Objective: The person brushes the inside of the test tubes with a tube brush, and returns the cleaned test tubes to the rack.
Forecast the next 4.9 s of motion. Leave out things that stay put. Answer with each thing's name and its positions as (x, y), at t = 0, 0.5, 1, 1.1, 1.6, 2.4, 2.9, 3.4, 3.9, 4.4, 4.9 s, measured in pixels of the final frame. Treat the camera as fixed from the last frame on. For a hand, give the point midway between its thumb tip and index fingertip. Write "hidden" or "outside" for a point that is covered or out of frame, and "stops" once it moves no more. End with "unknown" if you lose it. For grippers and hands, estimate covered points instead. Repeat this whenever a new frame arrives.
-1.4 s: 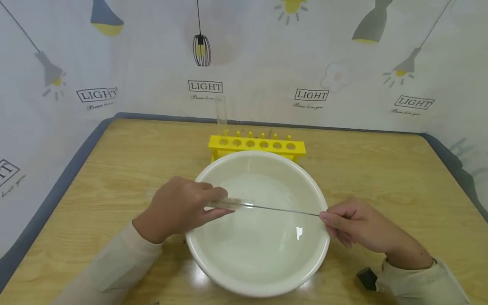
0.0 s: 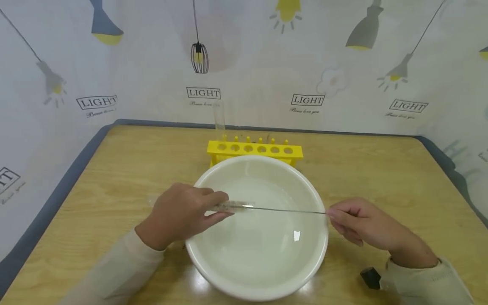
wire-handled tube brush: (265, 208) (263, 210) (264, 212) (266, 213) (273, 213) (272, 198) (274, 198) (280, 199) (288, 197) stops
right hand: (333, 219) (335, 218) (334, 225) (336, 225) (346, 224) (334, 199) (342, 202) (350, 197) (356, 193) (357, 195) (359, 201)

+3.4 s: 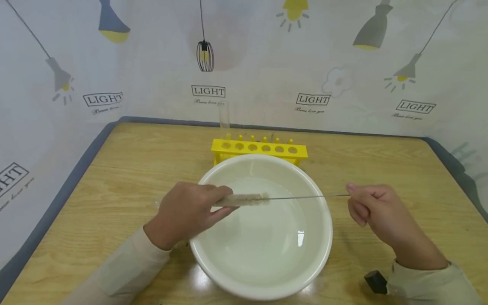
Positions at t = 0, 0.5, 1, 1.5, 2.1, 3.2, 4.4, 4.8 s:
clear glass test tube: (207, 202) (206, 202) (203, 200) (202, 201) (203, 201) (185, 200) (182, 199) (178, 199)
wire-handled tube brush: (284, 198) (292, 197) (291, 196) (291, 199) (296, 199) (288, 196) (288, 194) (294, 198)
left hand: (233, 202) (233, 201) (229, 197) (228, 197) (230, 198) (218, 204) stops
right hand: (355, 198) (361, 195) (362, 196) (364, 202) (368, 202) (345, 199) (354, 202) (366, 202)

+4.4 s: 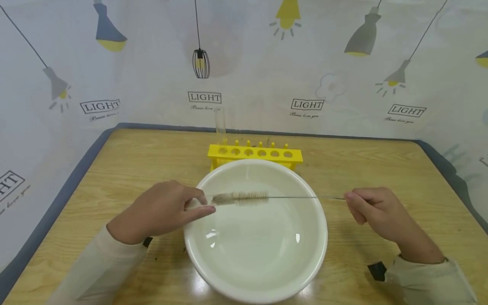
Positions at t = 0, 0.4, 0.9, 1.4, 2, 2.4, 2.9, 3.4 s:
clear glass test tube: (179, 203) (175, 204) (171, 204) (160, 199) (228, 174) (264, 147) (284, 123) (280, 129)
wire-handled tube brush: (284, 197) (290, 201) (290, 204) (289, 210) (272, 229) (269, 229) stops
left hand: (212, 209) (212, 210) (207, 208) (195, 204) (248, 180) (273, 149) (291, 122) (286, 129)
right hand: (349, 204) (360, 203) (362, 205) (358, 207) (332, 221) (329, 222) (326, 222) (325, 221)

